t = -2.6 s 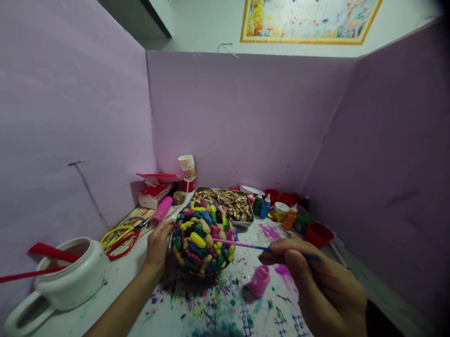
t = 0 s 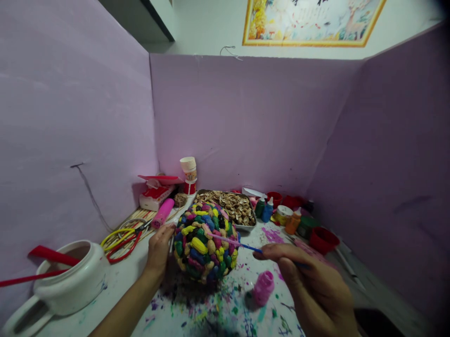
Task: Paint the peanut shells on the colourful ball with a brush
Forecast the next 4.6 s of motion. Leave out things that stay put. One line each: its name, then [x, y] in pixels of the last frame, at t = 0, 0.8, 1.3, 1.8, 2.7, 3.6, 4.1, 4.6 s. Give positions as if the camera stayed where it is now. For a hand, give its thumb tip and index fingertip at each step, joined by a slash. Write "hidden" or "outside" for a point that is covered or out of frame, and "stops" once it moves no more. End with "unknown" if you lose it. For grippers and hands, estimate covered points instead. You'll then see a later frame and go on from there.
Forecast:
thin blue paintbrush with pink tip: [254, 249] [249, 246] [246, 233] [251, 233] [254, 204] [303, 225] [296, 259] [275, 265]
right hand: [277, 262]/[265, 258] [271, 266]/[260, 258] [264, 230]/[256, 234] [267, 226]/[269, 237] [247, 240]/[244, 218] [321, 224]/[299, 224] [297, 237]/[312, 268] [269, 256]/[279, 278]

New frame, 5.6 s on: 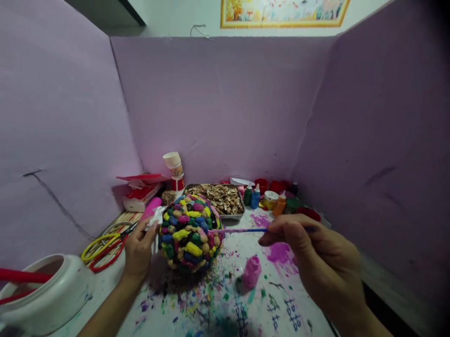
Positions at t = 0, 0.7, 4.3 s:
thin blue paintbrush with pink tip: [260, 230] [245, 233] [222, 225]
right hand: [282, 222]/[269, 236] [262, 232]/[251, 244] [237, 209]/[239, 219]

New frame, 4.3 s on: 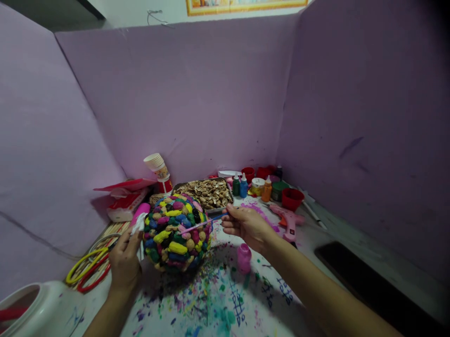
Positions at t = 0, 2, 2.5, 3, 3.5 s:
thin blue paintbrush with pink tip: [210, 221] [222, 228] [221, 230] [219, 230] [225, 223]
right hand: [222, 202]/[225, 212] [234, 220]/[228, 232] [234, 227]/[230, 237] [231, 233]/[227, 240] [235, 220]/[230, 229]

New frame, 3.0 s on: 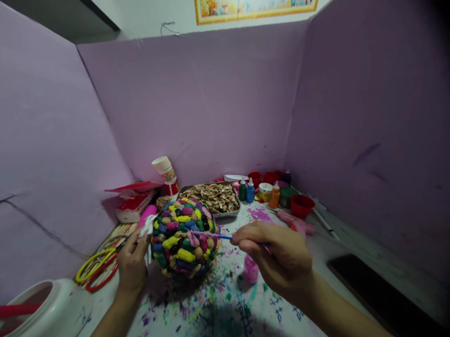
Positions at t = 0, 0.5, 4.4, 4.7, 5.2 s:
thin blue paintbrush with pink tip: [229, 238] [235, 230] [233, 231] [233, 236] [234, 236]
right hand: [241, 241]/[237, 248] [245, 228]/[240, 237] stops

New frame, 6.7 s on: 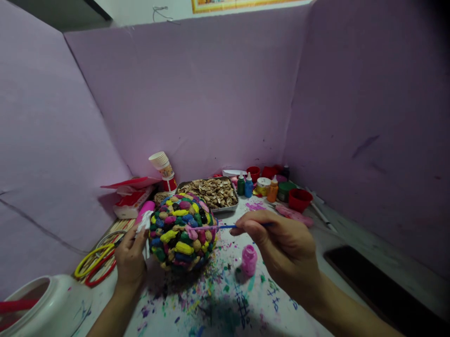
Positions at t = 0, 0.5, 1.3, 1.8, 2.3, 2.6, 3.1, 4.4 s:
thin blue paintbrush with pink tip: [230, 227] [234, 180] [212, 207] [224, 201] [214, 205] [218, 200] [230, 207] [249, 248]
crumpled white tissue: [144, 225] [146, 225] [144, 225] [145, 227] [144, 225] [148, 227] [146, 224] [152, 229]
right hand: [243, 223]/[237, 232] [258, 215]/[246, 196] [212, 249]/[202, 226] [225, 233]/[215, 216] [217, 245]/[205, 227] [220, 230]/[210, 219] [226, 229]/[219, 210] [239, 233]/[253, 255]

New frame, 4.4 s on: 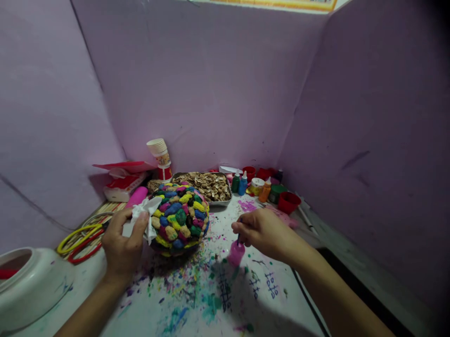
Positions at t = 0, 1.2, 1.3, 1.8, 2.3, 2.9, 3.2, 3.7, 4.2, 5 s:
thin blue paintbrush with pink tip: [239, 239] [279, 212] [258, 216] [222, 228] [218, 233] [221, 225] [222, 223] [221, 228] [214, 216] [221, 211]
crumpled white tissue: [146, 213] [156, 212] [155, 212] [156, 213] [156, 213] [154, 212] stops
right hand: [231, 225]/[242, 246] [298, 195]/[285, 205] [274, 208]/[263, 214] [237, 226]/[227, 233] [232, 228]/[223, 236] [236, 216]/[228, 226] [236, 217]/[228, 231] [234, 222]/[225, 235] [232, 198]/[227, 209] [233, 196]/[235, 208]

